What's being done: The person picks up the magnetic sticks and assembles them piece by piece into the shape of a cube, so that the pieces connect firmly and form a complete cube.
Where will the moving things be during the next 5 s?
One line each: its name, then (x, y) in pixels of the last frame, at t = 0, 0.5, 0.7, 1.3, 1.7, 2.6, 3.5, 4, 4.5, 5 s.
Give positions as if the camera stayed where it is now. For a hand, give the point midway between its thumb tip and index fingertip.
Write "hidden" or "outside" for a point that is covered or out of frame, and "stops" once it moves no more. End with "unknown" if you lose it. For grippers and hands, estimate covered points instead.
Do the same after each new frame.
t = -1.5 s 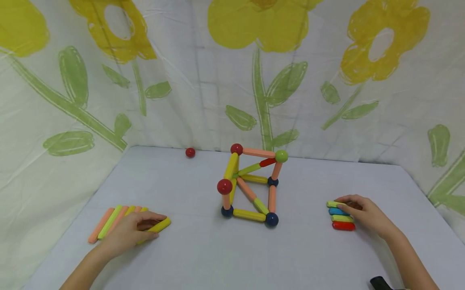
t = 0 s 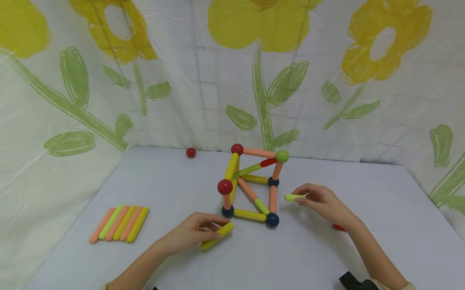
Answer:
long yellow magnetic stick: (217, 236) (236, 233) (237, 233) (241, 236) (242, 234) (245, 236) (211, 227) (211, 232) (221, 244) (225, 241)
short lime magnetic stick: (295, 197) (274, 210) (270, 214) (265, 217) (264, 215) (262, 209) (227, 247) (245, 239) (248, 227) (246, 215)
left hand: (223, 230) (241, 226) (242, 226) (245, 229) (246, 227) (246, 227) (215, 222) (215, 228) (225, 240) (227, 234)
right hand: (292, 198) (269, 210) (265, 214) (261, 217) (261, 218) (265, 201) (222, 251) (235, 243) (239, 231) (262, 200)

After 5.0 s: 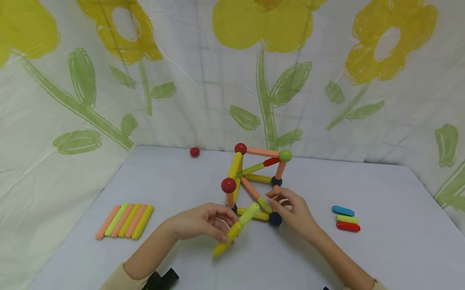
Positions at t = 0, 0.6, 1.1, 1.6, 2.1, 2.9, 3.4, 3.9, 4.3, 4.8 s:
long yellow magnetic stick: (228, 239) (208, 195) (208, 182) (220, 185) (224, 177) hidden hidden hidden hidden hidden
short lime magnetic stick: (249, 213) (204, 162) (202, 155) (215, 161) (222, 163) (230, 159) hidden hidden hidden (241, 165)
left hand: (230, 232) (205, 187) (203, 175) (215, 179) (221, 180) (228, 156) (230, 156) (233, 158) (233, 160) (230, 162)

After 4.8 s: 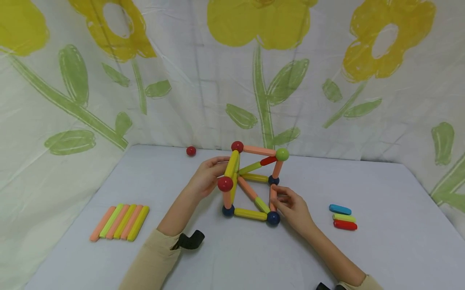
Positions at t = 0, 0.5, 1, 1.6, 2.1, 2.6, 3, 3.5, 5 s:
long yellow magnetic stick: (138, 223) (138, 223) (138, 223) (140, 226) (146, 228) (150, 229) (164, 230) (200, 230) (276, 207)
short blue magnetic stick: (340, 209) (340, 209) (340, 209) (340, 209) (340, 208) (340, 208) (336, 204) (317, 201) (296, 205)
left hand: (227, 161) (204, 173) (156, 192) (146, 207) (156, 218) (162, 226) (174, 221) (209, 219) (276, 202)
right hand: (269, 193) (287, 200) (316, 203) (336, 203) (336, 208) (336, 207) (331, 204) (312, 201) (290, 204)

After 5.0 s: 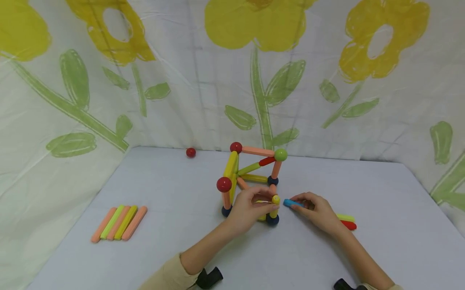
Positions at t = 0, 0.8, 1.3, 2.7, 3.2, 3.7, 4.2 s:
red magnetic ball: (190, 152) (190, 152) (190, 152) (190, 152) (193, 155) (212, 136) (253, 155)
left hand: (274, 202) (276, 196) (254, 158) (192, 153) (194, 153) (213, 134) (254, 155)

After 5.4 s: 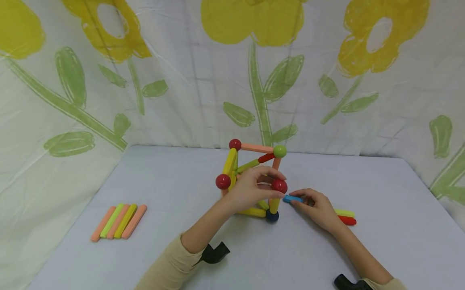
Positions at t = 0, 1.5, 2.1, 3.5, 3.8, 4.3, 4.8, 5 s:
long salmon magnetic stick: (134, 222) (134, 222) (134, 222) (178, 192) (198, 174) (222, 165) (237, 171) (247, 179)
left hand: (281, 187) (153, 183) (143, 204) (179, 184) (195, 169) (220, 160) (239, 173) (247, 182)
right hand: (290, 200) (283, 202) (269, 215) stops

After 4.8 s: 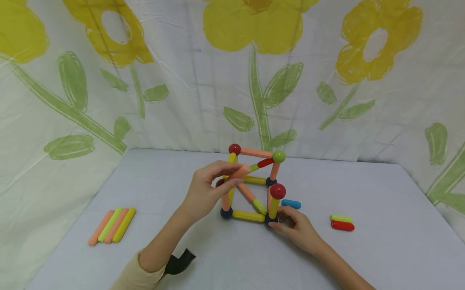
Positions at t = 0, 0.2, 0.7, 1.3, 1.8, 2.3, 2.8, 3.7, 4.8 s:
short blue magnetic stick: (291, 204) (291, 204) (291, 204) (291, 204) (291, 204) (291, 203) (292, 204) (293, 209) (277, 231)
long salmon magnetic stick: (237, 175) (246, 183) (253, 189) stops
long yellow magnetic stick: (124, 225) (124, 225) (124, 225) (124, 225) (124, 225) (129, 222) (138, 227) (201, 231) (248, 238)
left hand: (239, 177) (247, 187) (254, 193) (198, 182) (139, 205) (140, 213) (150, 228) (213, 225) (257, 234)
right hand: (268, 220) (269, 219) (268, 218) (273, 217) (290, 202) (292, 203) (290, 205) (290, 212) (276, 231)

